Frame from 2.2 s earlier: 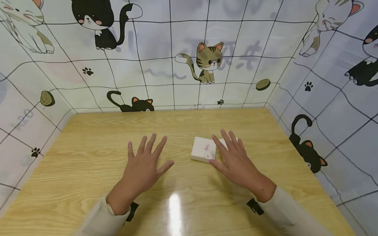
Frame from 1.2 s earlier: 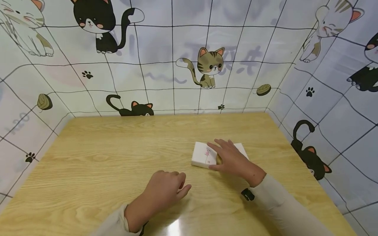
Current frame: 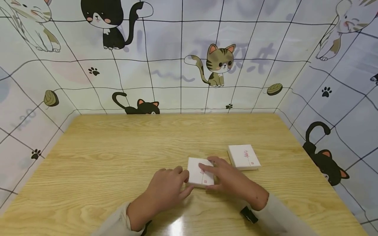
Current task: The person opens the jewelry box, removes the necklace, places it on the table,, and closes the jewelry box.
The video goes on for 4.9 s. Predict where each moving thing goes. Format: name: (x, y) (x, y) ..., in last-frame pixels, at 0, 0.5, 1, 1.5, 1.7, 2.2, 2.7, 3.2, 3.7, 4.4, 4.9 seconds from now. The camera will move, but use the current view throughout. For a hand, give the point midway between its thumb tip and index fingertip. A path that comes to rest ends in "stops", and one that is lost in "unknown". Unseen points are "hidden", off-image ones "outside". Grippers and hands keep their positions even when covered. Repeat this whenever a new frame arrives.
white jewelry box lid with pink print: (201, 172) (197, 180) (195, 183) (193, 184) (193, 184) (193, 186) (195, 180) (197, 178) (197, 183) stops
white jewelry box base: (201, 185) (198, 194) (195, 198) (196, 199) (197, 200) (196, 201) (199, 195) (202, 193) (202, 197) (200, 199) (199, 199)
left hand: (191, 186) (195, 181) (192, 184) (190, 184) (191, 187) (192, 187) (194, 181) (197, 178) (201, 182) stops
right hand: (205, 177) (200, 185) (199, 186) (205, 182) (205, 183) (205, 184) (206, 178) (205, 178) (203, 180) (202, 184) (202, 183)

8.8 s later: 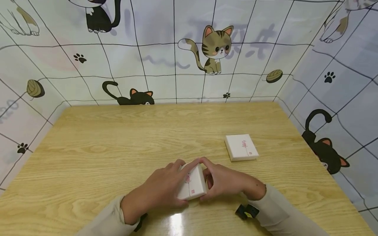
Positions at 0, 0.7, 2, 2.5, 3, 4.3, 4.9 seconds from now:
white jewelry box lid with pink print: (191, 182) (192, 181) (187, 176) (167, 175) (161, 178) (150, 169) (150, 169)
white jewelry box base: (197, 196) (197, 195) (198, 184) (196, 178) stops
left hand: (198, 181) (197, 180) (193, 175) (173, 174) (166, 180) (196, 172) (194, 174)
right hand: (199, 182) (200, 181) (202, 178) (206, 176) (209, 174) (207, 172) (205, 174)

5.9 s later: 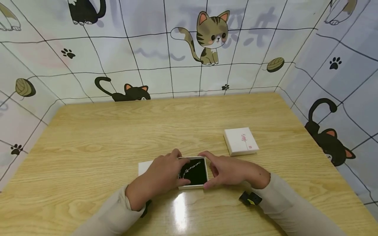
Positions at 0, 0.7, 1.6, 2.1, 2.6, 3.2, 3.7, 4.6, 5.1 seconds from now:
silver necklace: (190, 168) (190, 168) (190, 168) (190, 168) (190, 168) (192, 171) (195, 174) (198, 180) (198, 179)

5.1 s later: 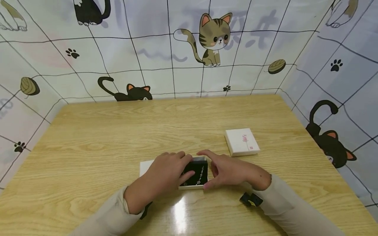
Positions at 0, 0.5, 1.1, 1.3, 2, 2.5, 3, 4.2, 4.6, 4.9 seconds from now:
black foam insert: (196, 172) (194, 173) (194, 173) (195, 172) (194, 171) (194, 171) (193, 171) (193, 170) (187, 170) (186, 171)
silver necklace: (199, 179) (198, 179) (198, 180) (198, 179) (197, 178) (197, 178) (196, 178) (196, 178) (188, 176) (187, 176)
left hand: (194, 169) (194, 169) (194, 168) (194, 168) (194, 164) (194, 163) (194, 162) (182, 174) stops
right hand: (202, 170) (203, 173) (205, 176) (205, 177) (204, 173) (204, 173) (204, 172) (209, 163) (194, 173) (193, 172)

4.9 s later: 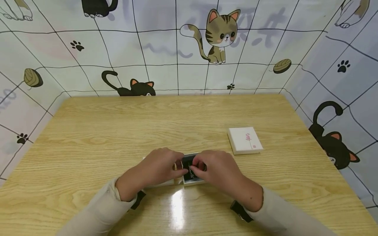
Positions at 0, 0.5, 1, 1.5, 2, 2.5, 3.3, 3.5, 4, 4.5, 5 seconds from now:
silver necklace: (191, 173) (191, 167) (191, 166) (191, 163) (191, 162) (191, 160) stops
right hand: (197, 169) (195, 169) (196, 167) (198, 166) (197, 164) (196, 162) (197, 161) stops

